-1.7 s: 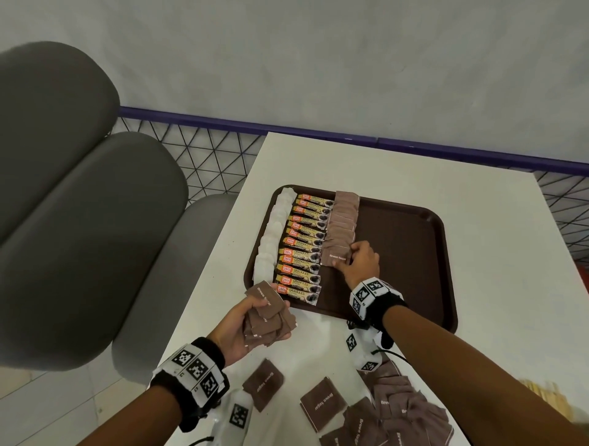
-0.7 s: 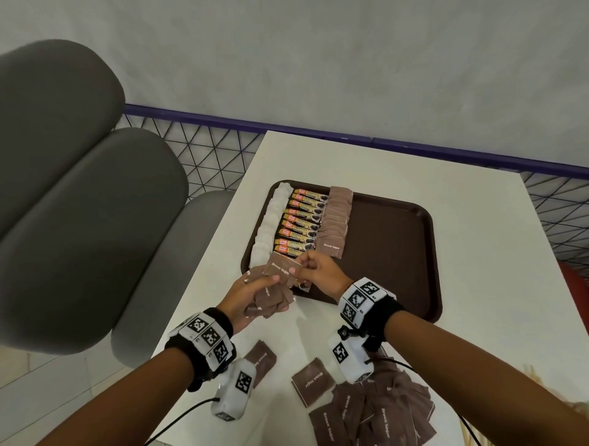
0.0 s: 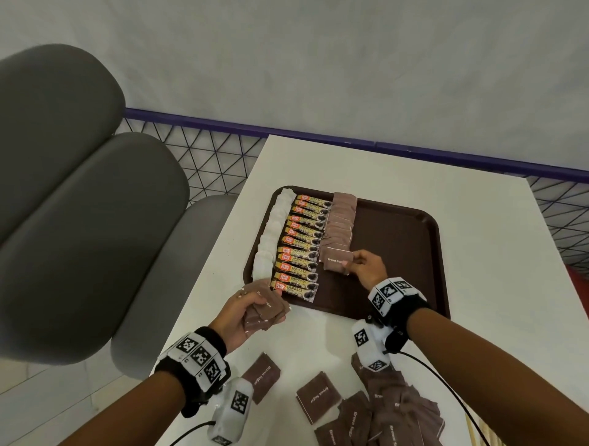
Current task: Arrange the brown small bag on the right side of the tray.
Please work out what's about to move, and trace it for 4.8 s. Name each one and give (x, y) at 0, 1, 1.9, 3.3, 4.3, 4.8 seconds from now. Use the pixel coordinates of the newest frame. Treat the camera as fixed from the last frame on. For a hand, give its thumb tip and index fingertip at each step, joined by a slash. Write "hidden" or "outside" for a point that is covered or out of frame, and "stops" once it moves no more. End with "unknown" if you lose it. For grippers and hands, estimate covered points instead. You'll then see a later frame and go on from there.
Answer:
handful of brown sugar packets: (264, 306) (266, 303) (283, 301) (272, 298) (266, 300) (265, 299)
brown sugar packet: hidden hidden (311, 278) (332, 266) (333, 272) hidden
brown sugar packet: hidden hidden hidden hidden (338, 253) (334, 271)
left hand: (267, 299)/(276, 282) (271, 293)/(277, 281) (295, 292)/(299, 290) (277, 295)/(283, 277) (276, 291)/(277, 276) (275, 294)/(279, 286)
right hand: (342, 265)/(346, 261) (340, 256)/(349, 247) (318, 279)/(323, 278) (341, 258)/(350, 251) (344, 259)/(347, 252) (343, 278)/(339, 271)

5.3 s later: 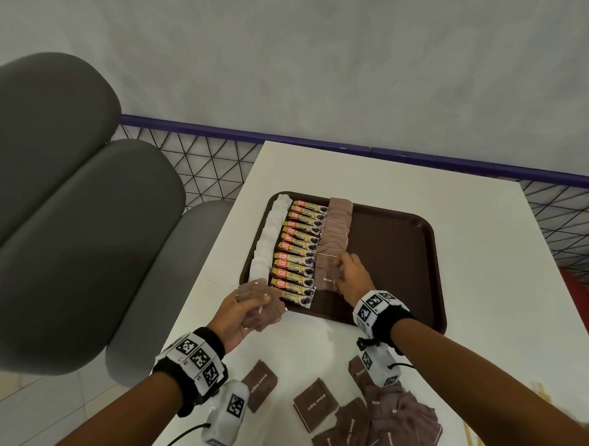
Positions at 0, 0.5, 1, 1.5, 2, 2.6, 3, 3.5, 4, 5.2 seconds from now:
brown sugar packet: hidden hidden (283, 294) (332, 282) (328, 284) (331, 286) (333, 287) hidden hidden hidden
brown sugar packet: hidden hidden hidden hidden hidden hidden (280, 295) (331, 293) (329, 288) (330, 296)
left hand: (270, 297)/(274, 291) (272, 297)/(277, 282) (276, 294)/(287, 288) (272, 301)/(278, 294) (270, 301)/(275, 284) (276, 302)/(280, 286) (275, 304)/(281, 290) (265, 305)/(269, 292) (265, 300)/(273, 291) (270, 306)/(268, 288)
right hand: (340, 280)/(336, 265) (321, 270)/(324, 263) (283, 300)/(287, 289) (341, 282)/(341, 274) (340, 282)/(337, 272) (307, 277)/(315, 279) (278, 303)/(284, 302) (335, 297)/(336, 288) (336, 286)/(340, 272) (329, 280)/(333, 279)

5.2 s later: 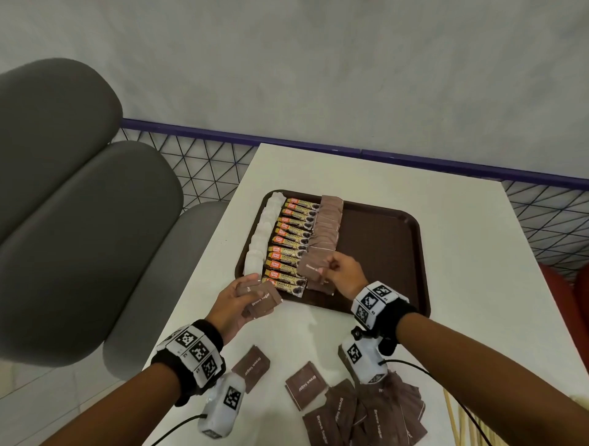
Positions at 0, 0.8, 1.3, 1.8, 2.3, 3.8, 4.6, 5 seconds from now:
brown sugar packet: (252, 367) (252, 367) (252, 367) (252, 367) (252, 367) (252, 367) (252, 382) (266, 382)
brown sugar packet: (314, 266) (320, 286) (320, 286) (321, 287) hidden hidden hidden hidden
brown sugar packet: hidden hidden (282, 282) (319, 260) (320, 288) (319, 289) hidden hidden
brown sugar packet: hidden hidden hidden hidden hidden (324, 266) (321, 290) (321, 291)
left hand: (264, 292)/(262, 276) (265, 289)/(268, 279) (273, 284)/(272, 273) (261, 281)/(271, 274) (261, 284)/(268, 274) (260, 302)/(258, 294) (258, 370)/(268, 345) (265, 397)/(271, 361)
right hand: (320, 269)/(323, 268) (326, 282)/(335, 267) (282, 279)/(285, 279) (319, 258)/(323, 261) (328, 290)/(325, 284) (334, 270)/(326, 255) (335, 291)/(330, 276) (375, 423)/(379, 345)

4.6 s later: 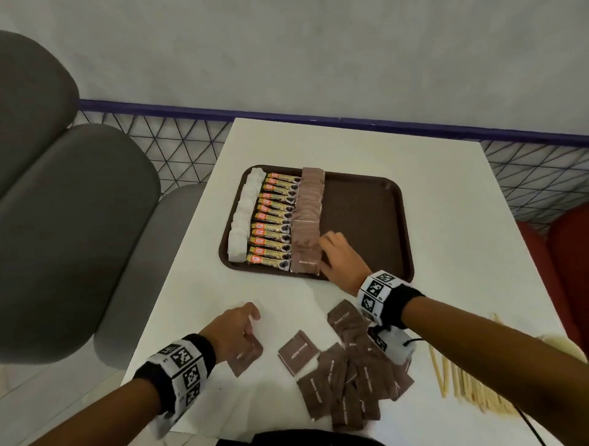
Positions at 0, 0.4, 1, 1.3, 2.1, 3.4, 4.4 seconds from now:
bunch of brown sugar packets: (357, 352) (360, 355) (340, 345) (323, 341) (320, 339) (334, 305) (296, 281)
brown sugar packet: (245, 355) (259, 354) hidden hidden hidden hidden hidden
left hand: (251, 344)/(258, 319) (259, 368)/(263, 334) (289, 368)/(286, 335) (300, 359)/(299, 336) (304, 350)/(303, 304) (283, 282)/(285, 275) (298, 266)/(308, 269)
right hand: (321, 261)/(315, 247) (365, 380)/(367, 308) (344, 317)/(358, 289) (305, 355)/(320, 292) (328, 366)/(327, 295) (326, 320)/(323, 292) (292, 283)/(299, 254)

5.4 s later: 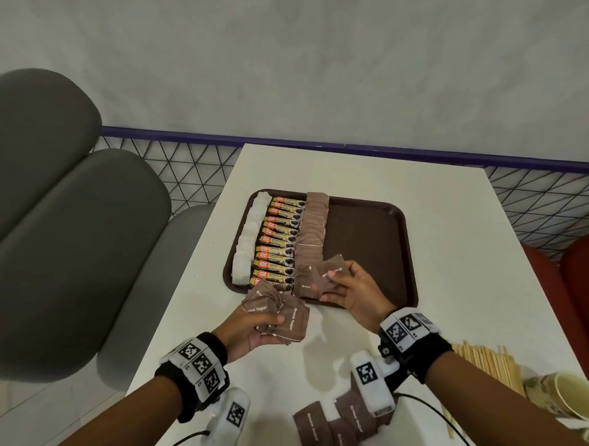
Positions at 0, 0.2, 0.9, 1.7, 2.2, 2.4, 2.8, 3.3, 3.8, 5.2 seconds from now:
bunch of brown sugar packets: (276, 312) (273, 311) (263, 287) (249, 271) (260, 269) (266, 269) (269, 265) (268, 256) (249, 252) (265, 254)
brown sugar packet: (329, 273) (334, 259) (354, 210) (338, 201) (338, 198) (338, 198) (338, 198) (338, 198) hidden hidden
brown sugar packet: hidden hidden hidden hidden hidden hidden (290, 261) (325, 221) (339, 207) (337, 202)
left hand: (286, 324)/(290, 302) (283, 323)/(285, 302) (274, 299)/(280, 284) (258, 284)/(262, 263) (269, 277)/(273, 260) (276, 274)/(279, 261) (282, 269)/(285, 257) (280, 262)/(282, 244) (264, 256)/(261, 236) (277, 258)/(282, 252)
right hand: (327, 273)/(333, 267) (334, 273)/(333, 263) (358, 219)/(359, 215) (349, 204)/(352, 202) (329, 212)/(333, 207) (305, 235)/(311, 236) (292, 268)/(303, 265) (330, 224)/(334, 220) (348, 211)/(349, 205) (287, 250)/(293, 247)

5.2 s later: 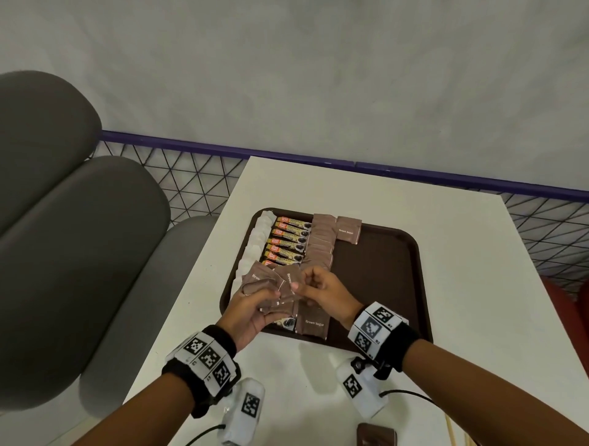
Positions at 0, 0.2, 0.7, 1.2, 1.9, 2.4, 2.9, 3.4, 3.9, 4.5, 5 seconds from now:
bunch of brown sugar packets: (268, 289) (269, 289) (257, 283) (254, 281) (262, 285) (274, 288) (275, 291) (258, 286) (248, 283) (258, 281) (259, 287)
brown sugar packet: (290, 280) (306, 269) (354, 240) (348, 233) (347, 233) (347, 233) (347, 233) hidden hidden hidden hidden
brown sugar packet: hidden hidden hidden hidden hidden hidden (294, 285) (355, 246) (346, 242) stops
brown sugar packet: hidden hidden hidden hidden hidden hidden hidden (268, 274) (256, 271) (270, 272) (278, 275)
left hand: (280, 294)/(286, 287) (280, 295)/(284, 280) (269, 285)/(271, 266) (263, 282)/(267, 262) (274, 287)/(277, 271) (274, 273)/(287, 273) (275, 279)/(282, 276) (264, 281)/(268, 270) (253, 281)/(258, 269) (266, 285)/(264, 265) (271, 288)/(273, 271)
right hand: (292, 284)/(299, 281) (307, 271)/(310, 268) (360, 249)/(363, 239) (358, 241)/(357, 234) (320, 247)/(328, 236) (282, 292)/(288, 276) (295, 287)/(293, 274) (361, 249)/(366, 247) (350, 247)/(354, 243) (332, 241)/(337, 238) (281, 276)/(285, 273)

